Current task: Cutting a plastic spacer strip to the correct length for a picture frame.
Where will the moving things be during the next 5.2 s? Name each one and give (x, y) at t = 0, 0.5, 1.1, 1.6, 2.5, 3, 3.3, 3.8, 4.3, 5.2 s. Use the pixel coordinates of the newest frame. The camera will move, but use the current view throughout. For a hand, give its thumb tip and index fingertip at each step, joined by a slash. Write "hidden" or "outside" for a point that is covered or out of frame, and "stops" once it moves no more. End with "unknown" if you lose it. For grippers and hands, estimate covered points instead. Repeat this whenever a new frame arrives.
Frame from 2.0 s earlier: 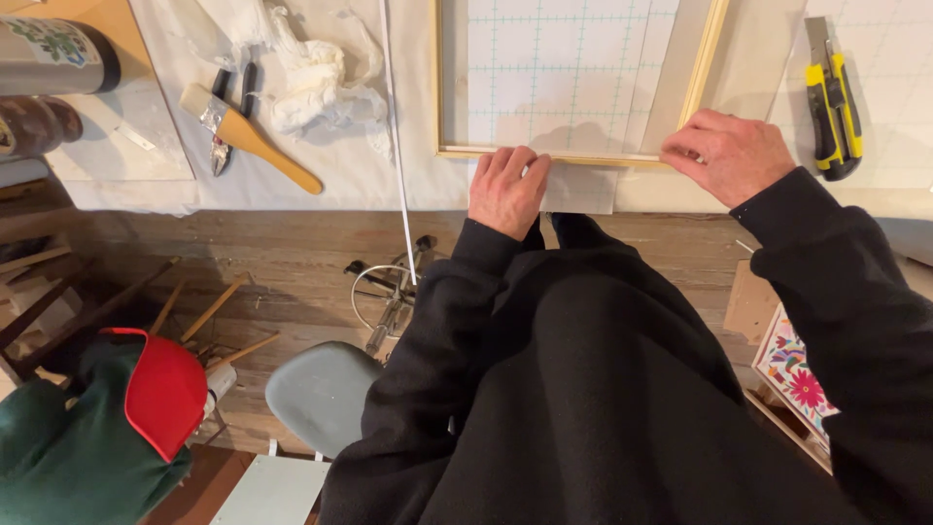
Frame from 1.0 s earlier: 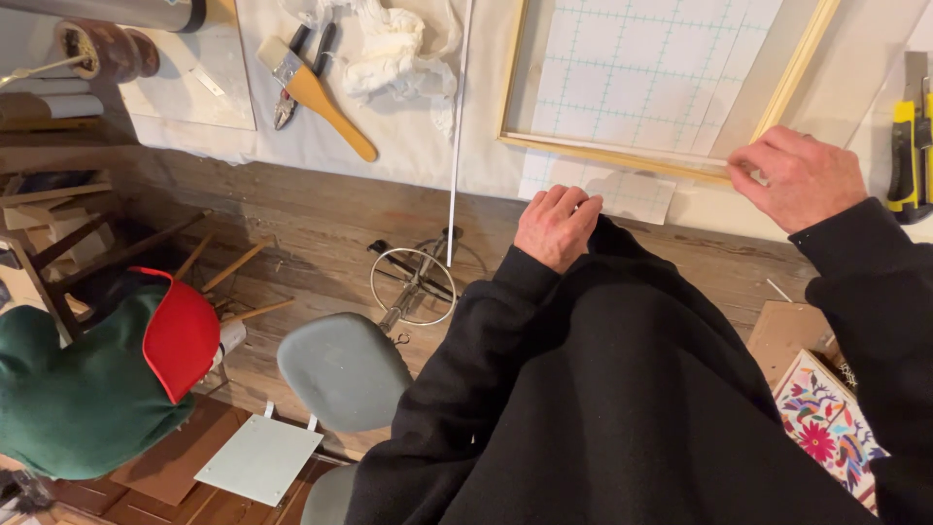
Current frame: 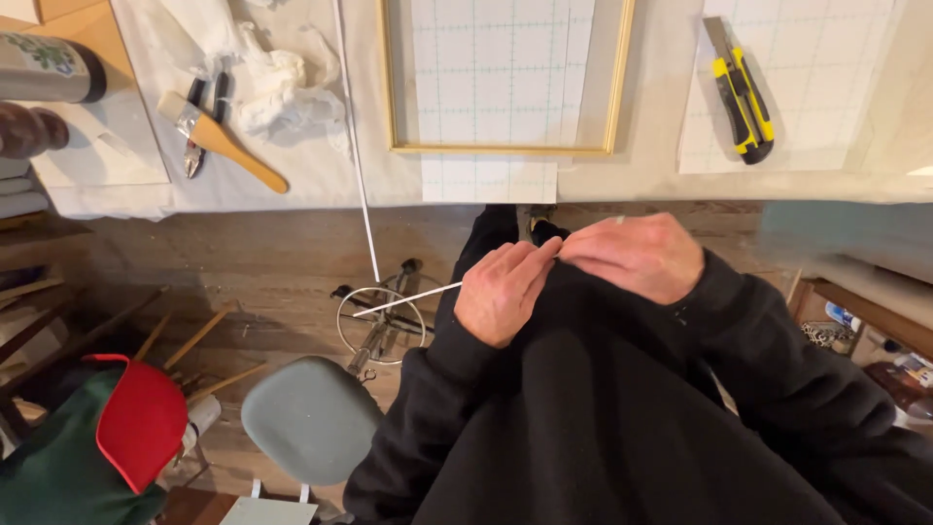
short white plastic strip: (461, 284) (449, 308) (388, 268) (368, 297) (382, 285) (410, 264) (400, 247) (405, 250) (409, 244) (416, 243)
yellow and black utility knife: (739, 95) (738, 90) (664, 206) (526, 282) (532, 260) (568, 262) (536, 269) (509, 261) (492, 251) (498, 237)
left hand: (548, 265)/(556, 236) (546, 283)/(544, 257) (358, 271)/(348, 253) (252, 318)/(249, 300) (390, 309)/(371, 294) (471, 241)/(481, 217) (470, 236)/(482, 209) (472, 236)/(480, 213) (474, 233)/(481, 213) (476, 230)/(488, 213)
right hand: (580, 260)/(571, 246) (730, 125)/(761, 97) (639, 231)/(645, 218) (496, 312)/(502, 277) (496, 272)/(513, 247) (561, 269)/(564, 241) (536, 289)/(556, 250) (522, 282)/(527, 239) (509, 273)/(505, 231) (514, 275)/(506, 228)

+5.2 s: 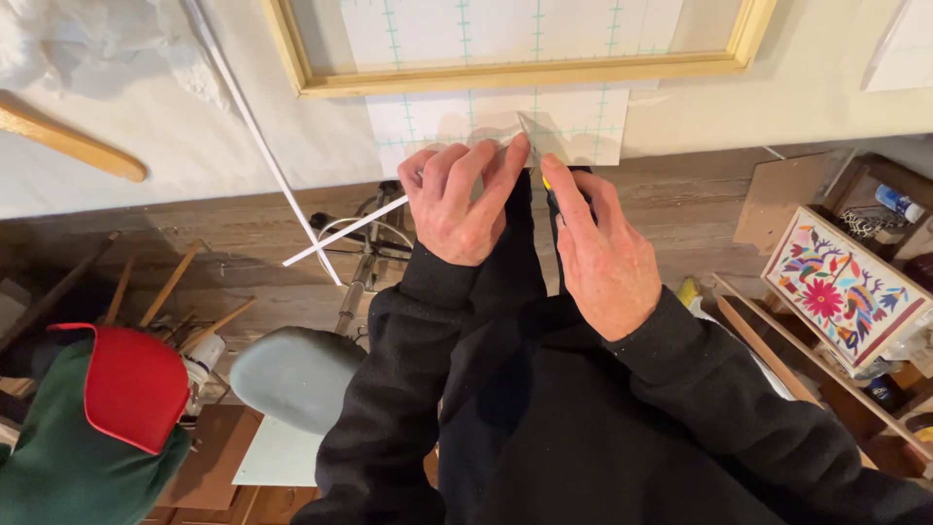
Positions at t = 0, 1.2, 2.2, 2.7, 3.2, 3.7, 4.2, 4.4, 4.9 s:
short white plastic strip: (404, 200) (390, 192) (378, 202) (381, 199) (382, 199) (379, 201) (384, 240) (397, 354) (325, 504)
yellow and black utility knife: (551, 187) (546, 179) (539, 188) (544, 187) (546, 191) (554, 208) (568, 137) (526, 120) (573, 34)
left hand: (497, 162)/(521, 136) (492, 162)/(509, 127) (490, 174)/(494, 136) (489, 163)/(497, 132) (490, 166)/(496, 132) (487, 163)/(493, 134) (492, 232)/(490, 205) (500, 370)/(505, 369) (386, 483)/(356, 509)
right hand: (564, 230)/(552, 158) (554, 212)/(546, 149) (544, 217)/(539, 157) (550, 219)/(543, 157) (551, 223)/(546, 159) (557, 237)/(556, 174) (537, 144)/(563, 114) (514, 132)/(529, 101) (547, 60)/(568, 36)

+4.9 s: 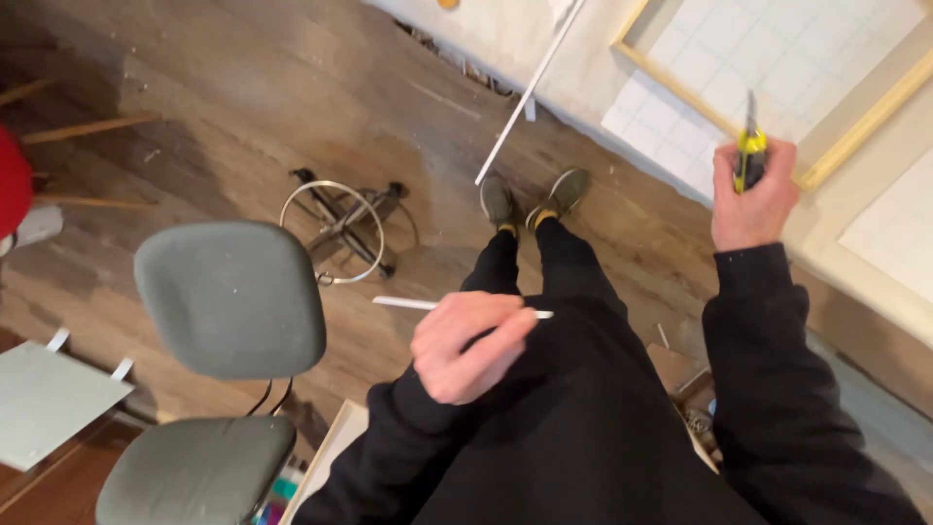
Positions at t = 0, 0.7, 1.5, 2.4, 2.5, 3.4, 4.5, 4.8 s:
short white plastic strip: (464, 308) (364, 335) (285, 390) (316, 319) (316, 324) (275, 353) (246, 357) (230, 371)
yellow and black utility knife: (749, 152) (704, 131) (413, 93) (430, 314) (435, 322) (409, 386) (420, 396) (429, 386)
left hand: (523, 322)/(530, 312) (418, 323)/(417, 307) (321, 353)/(300, 340) (351, 313)/(339, 296) (356, 323)/(341, 303) (344, 376)/(319, 368) (357, 404)/(332, 393) (353, 404)/(323, 391)
right hand: (720, 155)/(744, 151) (697, 147)/(719, 134) (409, 115)/(413, 89) (401, 300)/(383, 288) (399, 306)/(385, 298) (369, 366)/(358, 353) (402, 389)/(388, 366) (406, 378)/(396, 356)

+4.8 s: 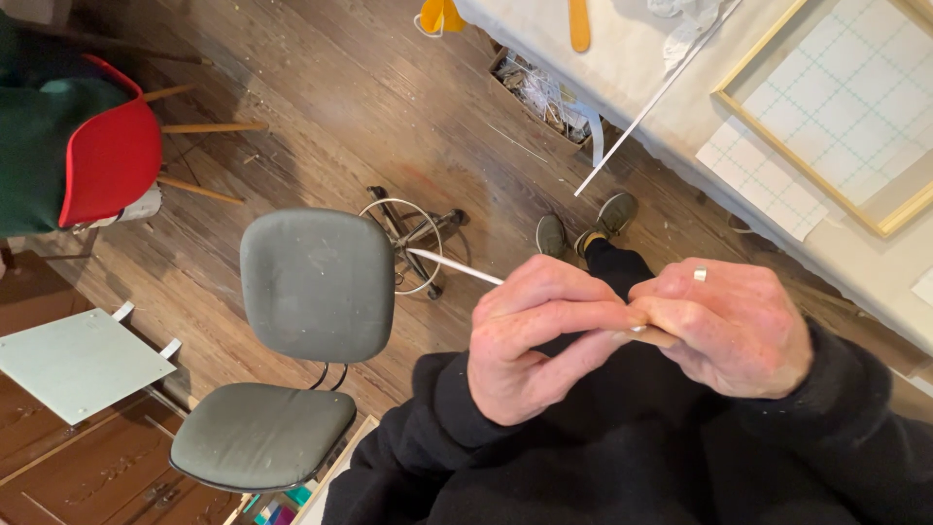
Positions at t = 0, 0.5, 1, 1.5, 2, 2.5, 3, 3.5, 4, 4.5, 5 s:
short white plastic strip: (513, 286) (533, 293) (516, 272) (695, 235) (884, 243) (764, 162) (745, 153) (748, 148) (756, 149) (755, 152) (746, 154)
yellow and black utility knife: (668, 340) (680, 324) (683, 317) (772, 336) (835, 342) (783, 329) (794, 276) (792, 263) stops
left hand: (626, 334)/(627, 308) (637, 326)/(643, 298) (654, 318)/(674, 291) (812, 327)/(846, 311) outside (805, 221)/(842, 214) (798, 218)/(822, 207) (785, 218)/(826, 206) (794, 214)/(833, 210) (788, 218)/(831, 213) (782, 224)/(823, 215)
right hand: (629, 334)/(644, 306) (635, 315)/(643, 303) (649, 304)/(650, 299) (747, 322)/(759, 314) (824, 325)/(827, 312) (784, 319)/(800, 292) (770, 278)/(831, 260) (769, 266)/(820, 247) (766, 263)/(819, 237) stops

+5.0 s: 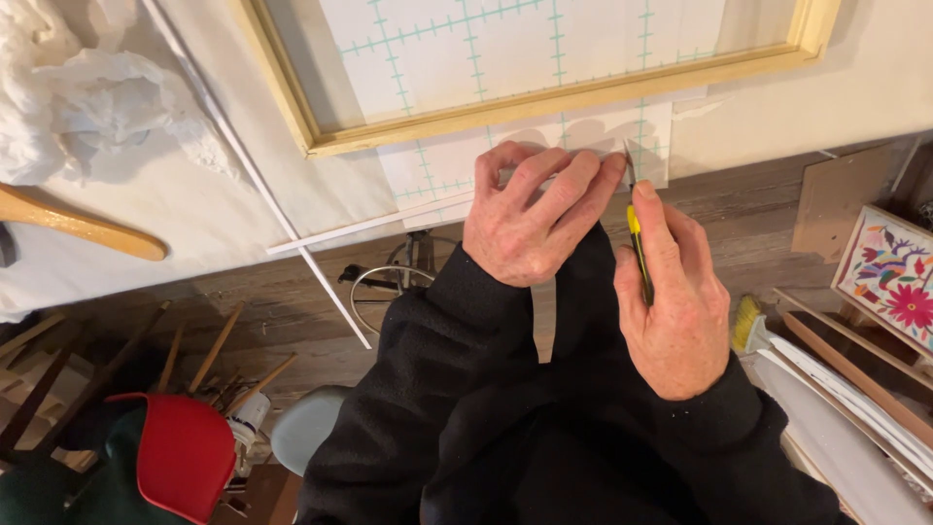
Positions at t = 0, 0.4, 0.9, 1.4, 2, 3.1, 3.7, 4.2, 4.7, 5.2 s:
yellow and black utility knife: (637, 236) (636, 235) (634, 235) (667, 259) (635, 238) (638, 243) (637, 242) (633, 242) (629, 239) (667, 220)
right hand: (625, 251)/(644, 184) (625, 251)/(641, 183) (627, 249)/(640, 181) (646, 272)/(681, 206) (624, 254)/(643, 187) (627, 257)/(643, 183) (631, 259)/(641, 186) (623, 262)/(644, 184) (623, 257)/(641, 184) (647, 253)/(638, 186)

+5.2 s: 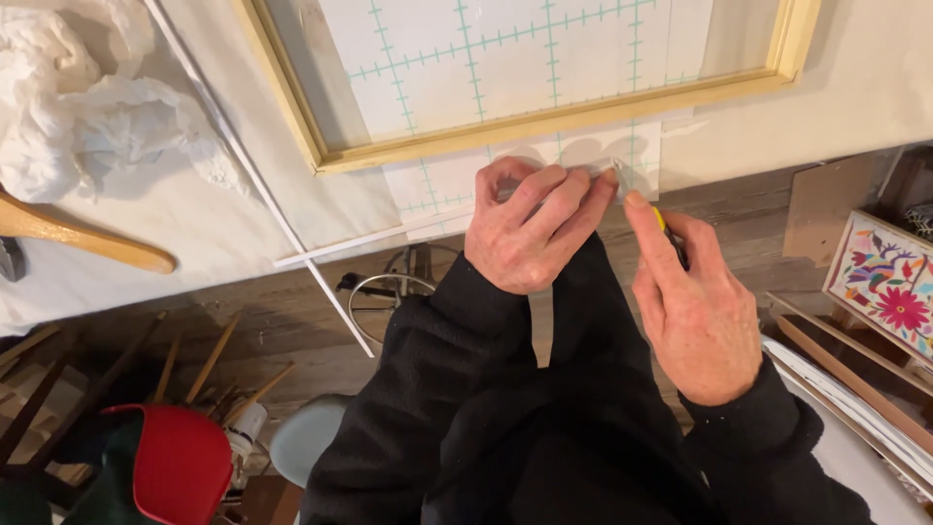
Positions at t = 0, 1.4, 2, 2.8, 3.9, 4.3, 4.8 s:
short white plastic strip: (446, 217) (449, 218) (449, 220) (449, 219) (464, 315) outside outside
yellow and black utility knife: (663, 229) (636, 251) (629, 252) (647, 253) (892, 202) (654, 356) (402, 376)
left hand: (587, 210)/(607, 173) (591, 208)/(611, 171) (590, 208)/(611, 171) (589, 213)/(613, 176) (622, 288)/(625, 274) (474, 509)/outside outside
right hand: (644, 261)/(635, 196) (626, 268)/(648, 198) (622, 270)/(639, 197) (638, 273)/(650, 207) (777, 191)/(855, 194) (612, 361)/(638, 337) (432, 384)/(397, 383)

